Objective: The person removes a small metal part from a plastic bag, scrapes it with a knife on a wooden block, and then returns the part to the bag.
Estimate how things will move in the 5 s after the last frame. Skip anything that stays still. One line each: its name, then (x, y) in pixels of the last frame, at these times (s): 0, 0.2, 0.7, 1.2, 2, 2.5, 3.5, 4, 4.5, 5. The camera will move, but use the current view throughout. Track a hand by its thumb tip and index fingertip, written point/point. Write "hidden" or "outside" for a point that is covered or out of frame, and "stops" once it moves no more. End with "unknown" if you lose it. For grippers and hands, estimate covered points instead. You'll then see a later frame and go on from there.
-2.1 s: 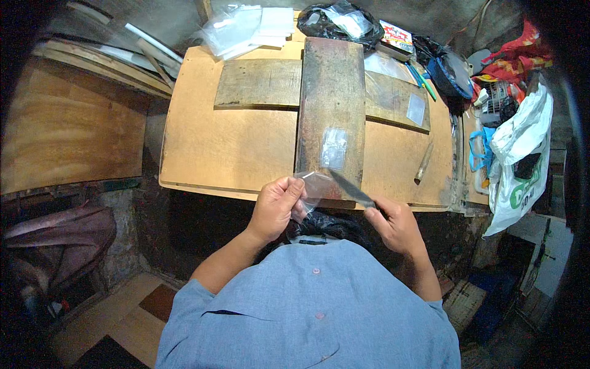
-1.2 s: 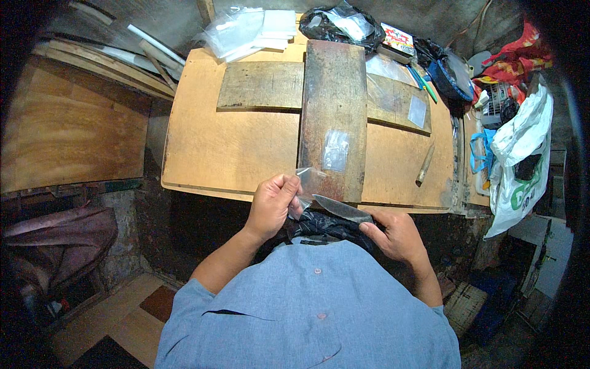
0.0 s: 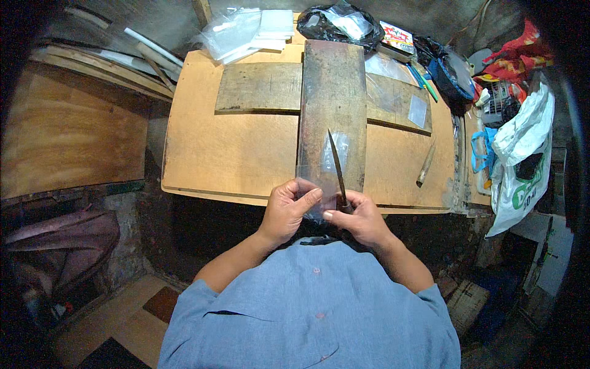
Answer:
dark-bladed knife: (338, 175) (363, 166) (377, 164) (380, 166) (366, 198) (339, 214) (330, 183) (341, 181) (362, 143) (404, 130)
small clear plastic bag: (315, 187) (325, 197) (321, 194) (324, 198) (321, 194) (300, 178) (318, 188) (329, 211) (340, 152) (336, 152)
left hand: (318, 192)/(319, 194) (313, 197)/(313, 200) (309, 200)/(314, 204) (304, 194)/(313, 200) (314, 195)/(316, 199) (298, 178)/(302, 187) (317, 201)/(320, 202) (325, 221)/(320, 222) (310, 188)/(310, 181) (308, 193)/(308, 187)
right hand: (326, 214)/(327, 207) (341, 197)/(341, 197) (345, 197)/(350, 181) (347, 201)/(355, 180) (348, 204)/(351, 189) (352, 231)/(356, 212) (344, 204)/(348, 186) (339, 208)/(335, 194) (347, 159)/(348, 158) (390, 133)/(392, 135)

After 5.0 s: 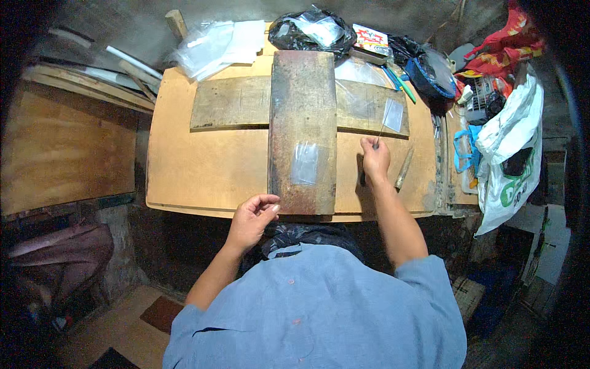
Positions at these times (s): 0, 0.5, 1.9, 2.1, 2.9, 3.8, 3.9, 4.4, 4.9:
dark-bladed knife: (379, 135) (369, 106) (378, 105) (379, 108) (395, 106) (332, 177) (328, 179) (337, 182) (317, 187)
small clear plastic bag: hidden hidden (362, 106) (360, 110) (381, 107) (295, 214) (291, 215) (284, 220) (289, 226)
left hand: (276, 207)/(278, 201) (278, 211)/(279, 204) (308, 212)/(309, 206) (297, 217)/(298, 210) (301, 209)/(303, 202) (273, 214)/(277, 215) (270, 212)/(276, 215) (258, 214)/(269, 222) (281, 225)/(282, 225)
right hand: (363, 139)/(367, 141) (359, 109)/(367, 112) (366, 116)/(369, 116) (364, 111)/(367, 116) (377, 121)/(376, 118) (313, 223)/(315, 208) (310, 226)/(313, 212) (309, 226)/(312, 211) (298, 228)/(297, 222)

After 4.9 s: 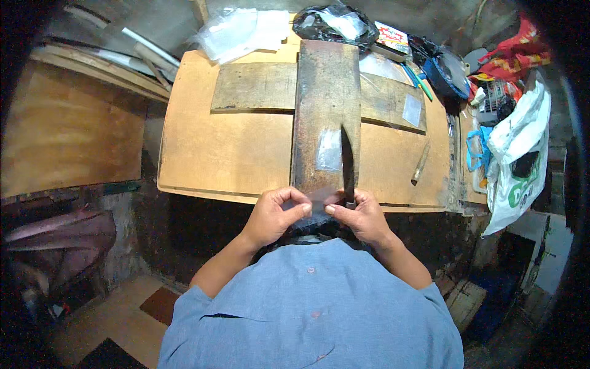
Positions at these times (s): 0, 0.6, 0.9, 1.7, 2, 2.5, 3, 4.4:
dark-bladed knife: (348, 170) (355, 170) (359, 168) (358, 162) (352, 159) (344, 205) (334, 191) (348, 159)
small clear plastic bag: (318, 208) (320, 211) (322, 208) (322, 201) (320, 200) (303, 184) (308, 192) (328, 209)
left hand: (309, 208)/(310, 208) (316, 203)/(316, 213) (318, 197)/(319, 212) (317, 191)/(320, 202) (316, 189)/(318, 203) (288, 172)/(292, 190) (309, 196)/(310, 200) (319, 207)/(320, 210)
right hand: (328, 210)/(326, 205) (330, 206)/(330, 209) (331, 201)/(332, 206) (332, 190)/(329, 198) (329, 193)/(331, 200) (355, 222)/(358, 201) (347, 209)/(355, 186) (340, 196)/(338, 195)

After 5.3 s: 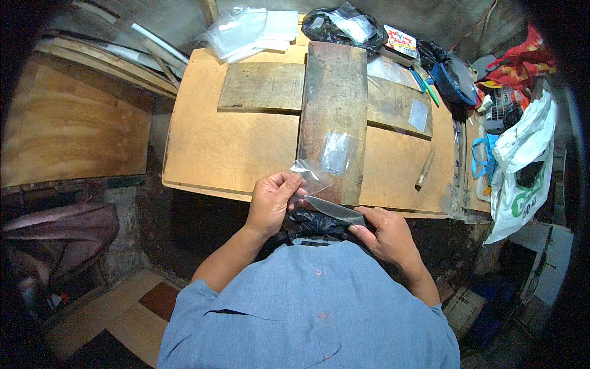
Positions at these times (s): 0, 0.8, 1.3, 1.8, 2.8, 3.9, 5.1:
dark-bladed knife: (342, 213) (335, 196) (325, 192) (325, 191) (360, 145) (396, 139) (381, 163)
small clear plastic bag: (310, 177) (301, 170) (314, 207) (313, 208) (330, 202) (334, 153) (334, 153)
left hand: (297, 175)/(303, 185) (301, 180)/(307, 185) (316, 228)/(315, 230) (320, 215)/(322, 218) (320, 225)/(323, 213) (298, 201)/(300, 192) (316, 193)/(319, 196)
right hand: (354, 229)/(360, 212) (349, 217)/(356, 197) (342, 207)/(348, 184) (346, 205)/(351, 180) (346, 176)/(346, 177) (396, 124)/(396, 132) (352, 197)/(350, 195)

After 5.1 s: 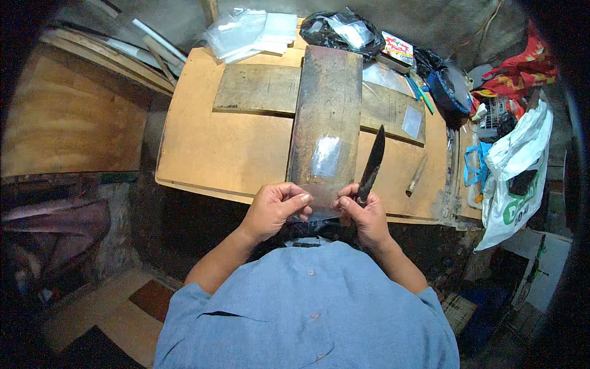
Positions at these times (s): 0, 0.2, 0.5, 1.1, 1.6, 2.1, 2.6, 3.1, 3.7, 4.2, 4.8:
dark-bladed knife: (372, 168) (367, 171) (363, 176) (370, 177) (368, 168) (371, 170) (344, 169) (354, 166) (346, 171) (342, 213) (322, 199)
small clear plastic bag: (319, 202) (312, 202) (306, 204) (307, 202) (310, 190) (312, 191) (310, 211) (315, 207) (314, 203) (298, 188) (312, 211)
left hand: (306, 195)/(310, 198) (291, 193)/(296, 198) (284, 194)/(287, 195) (286, 204)/(286, 201) (286, 194)/(286, 175) (292, 192)/(289, 172) (309, 199)/(311, 200) (310, 194)/(311, 204) (310, 192)/(310, 207) (287, 175)/(291, 193) (316, 214)/(318, 217)
right hand: (342, 200)/(340, 198) (336, 200)/(335, 200) (333, 204)/(331, 204) (335, 201)/(334, 196) (334, 198)/(341, 179) (333, 201)/(338, 184) (321, 203)/(320, 197) (323, 196)/(321, 198) (327, 199)/(327, 194) (354, 226)/(359, 209) (337, 215)/(343, 195)

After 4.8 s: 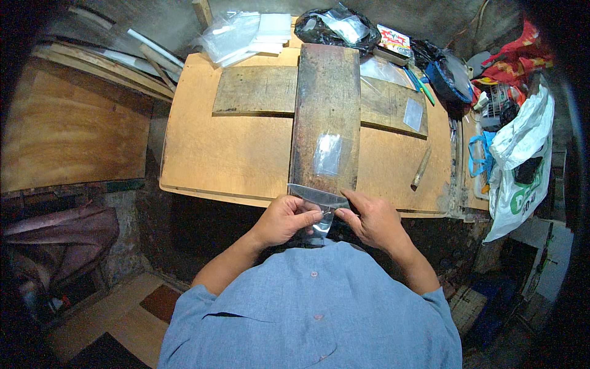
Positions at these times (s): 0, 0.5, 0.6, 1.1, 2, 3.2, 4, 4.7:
dark-bladed knife: (325, 197) (342, 179) (338, 185) (355, 170) (331, 187) (351, 130) (390, 100) (412, 107)
small clear plastic bag: (315, 210) (317, 199) (317, 199) (309, 186) (310, 185) (323, 160) (328, 154) (328, 154)
left hand: (320, 214)/(322, 216) (316, 201)/(318, 203) (318, 200)/(319, 202) (306, 190)/(308, 198) (309, 196)/(313, 201) (307, 194)/(296, 175) (300, 200)/(292, 188) (319, 198)/(314, 186)
right hand: (341, 214)/(347, 193) (336, 211)/(336, 205) (330, 213)/(329, 209) (350, 194)/(350, 186) (342, 206)/(351, 186) (334, 154)/(338, 142) (378, 105)/(389, 108) (394, 110)/(400, 110)

